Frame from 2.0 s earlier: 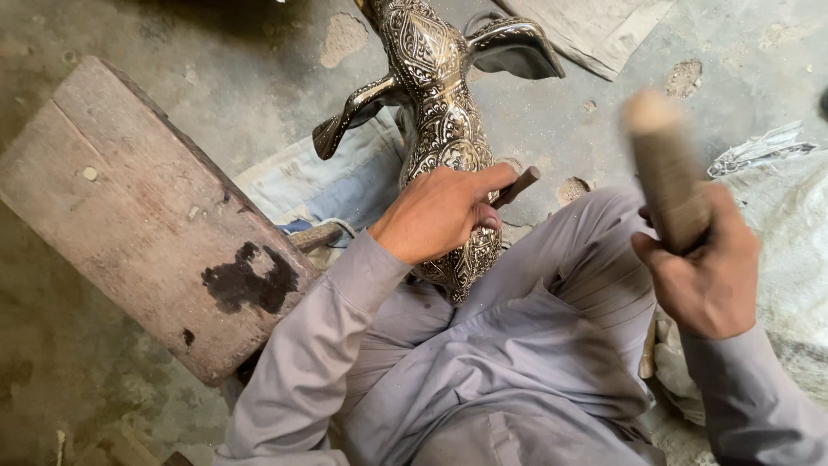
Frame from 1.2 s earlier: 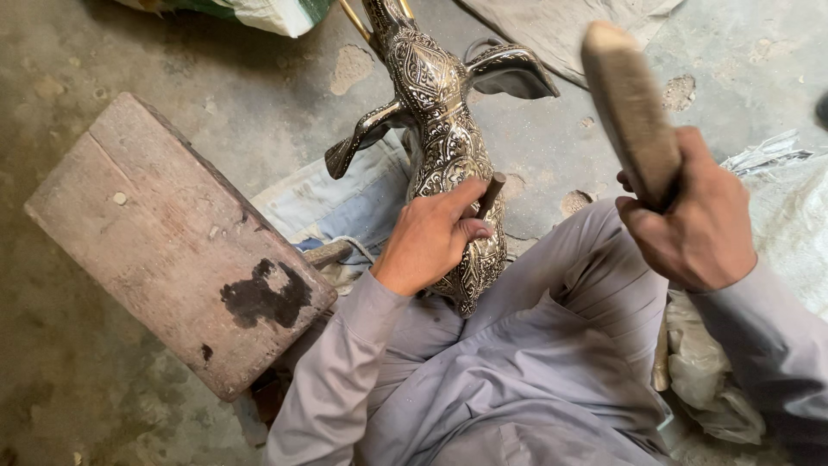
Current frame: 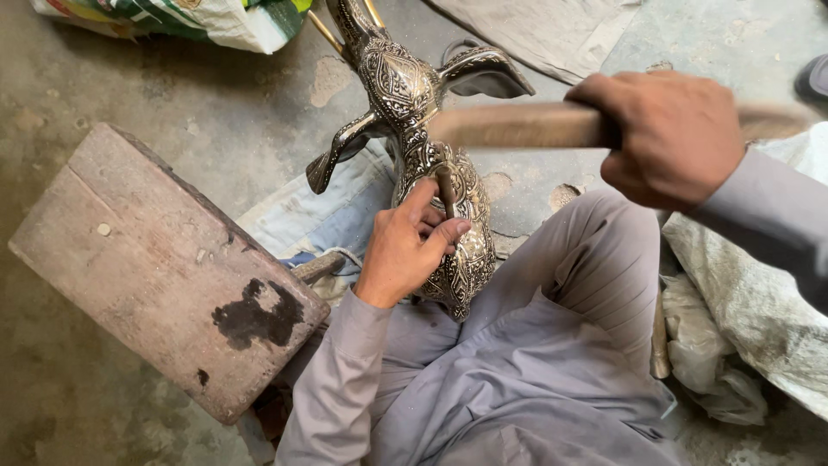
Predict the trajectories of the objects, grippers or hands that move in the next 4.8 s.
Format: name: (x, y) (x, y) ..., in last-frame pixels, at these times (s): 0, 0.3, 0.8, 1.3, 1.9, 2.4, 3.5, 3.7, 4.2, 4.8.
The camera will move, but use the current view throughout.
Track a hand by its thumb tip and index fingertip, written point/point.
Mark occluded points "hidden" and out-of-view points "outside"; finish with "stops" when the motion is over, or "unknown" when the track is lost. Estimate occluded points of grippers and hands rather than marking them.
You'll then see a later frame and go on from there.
wooden mallet stick: (621, 126) (592, 105) (624, 116) (630, 105) (579, 104) (578, 109) (654, 182) (668, 221) (653, 223) (662, 232)
small metal chisel: (448, 197) (448, 196) (446, 199) (446, 198) (444, 198) (443, 200) (376, 216) (339, 270) (366, 302) (444, 118)
left hand: (465, 220)/(443, 202) (464, 220)/(444, 202) (461, 222)/(450, 190) (459, 222)/(451, 196) (458, 222)/(446, 206) (458, 224)/(444, 211) (397, 222)/(384, 208) (360, 272)/(345, 262) (384, 304)/(369, 294) (452, 131)/(444, 91)
right hand: (617, 142)/(582, 108) (608, 140)/(570, 94) (602, 128)/(570, 101) (603, 130)/(570, 98) (584, 134)/(559, 95) (592, 141)/(561, 92) (654, 200)/(646, 153) (640, 250)/(667, 207) (619, 236)/(632, 228) (623, 243)/(641, 228)

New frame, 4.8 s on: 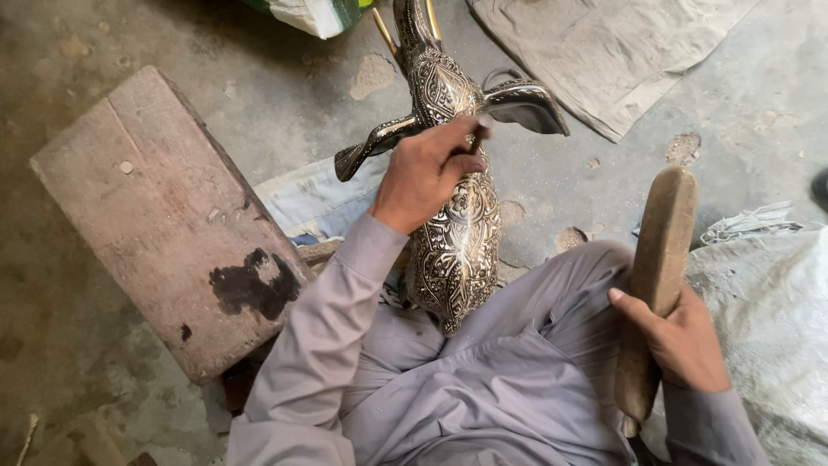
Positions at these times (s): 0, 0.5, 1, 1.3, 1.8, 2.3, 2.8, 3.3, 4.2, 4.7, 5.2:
wooden mallet stick: (656, 295) (691, 215) (635, 254) (623, 275) (667, 265) (495, 81) (556, 36) (607, 44) (558, 6) (663, 75) (723, 152)
small metal chisel: (476, 138) (496, 155) (504, 172) (508, 194) (409, 149) (413, 158) (430, 158) (429, 160) (446, 131) (428, 121) (504, 115)
left hand: (480, 153)/(483, 114) (479, 166)/(500, 138) (484, 174)/(505, 163) (476, 183)/(501, 183) (432, 152)/(418, 145) (440, 156)/(426, 158) (458, 150)/(447, 154) (457, 138)/(441, 132) (470, 137)/(453, 132) (455, 128)/(436, 125) (509, 141)/(512, 90)
right hand: (617, 297)/(637, 287) (608, 225)/(705, 179) (574, 261)/(665, 217) (571, 289)/(631, 240) (622, 283)/(681, 237) (534, 70)/(515, 19) (496, 52)/(521, 32) (580, 40)/(597, 30) (577, 8)/(590, 12) (678, 80)/(657, 44) (715, 181)/(719, 116)

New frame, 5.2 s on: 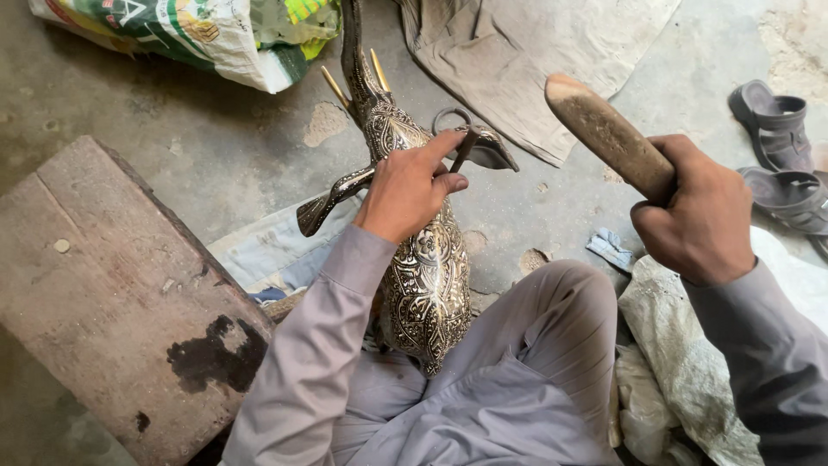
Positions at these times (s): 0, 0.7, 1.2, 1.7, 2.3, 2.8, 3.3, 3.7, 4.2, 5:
wooden mallet stick: (653, 175) (614, 156) (623, 178) (595, 179) (637, 213) (610, 115) (594, 85) (597, 84) (577, 48) (638, 152)
small metal chisel: (459, 157) (452, 164) (459, 170) (462, 174) (406, 148) (436, 143) (439, 146) (406, 148) (417, 147) (358, 252)
left hand: (467, 180)/(463, 134) (461, 184)/(450, 151) (466, 192)/(460, 152) (466, 196)/(458, 165) (428, 164)/(404, 156) (450, 168)/(431, 140) (455, 172)/(435, 140) (433, 159)/(405, 153) (442, 158)/(413, 147) (377, 255)/(361, 249)
right hand: (652, 200)/(645, 145) (610, 173)/(595, 140) (629, 202)/(621, 151) (609, 197)/(604, 156) (635, 234)/(636, 184) (610, 139)/(612, 72) (592, 100)/(575, 68) (632, 112)/(610, 80) (594, 78)/(573, 39) (626, 196)/(640, 155)

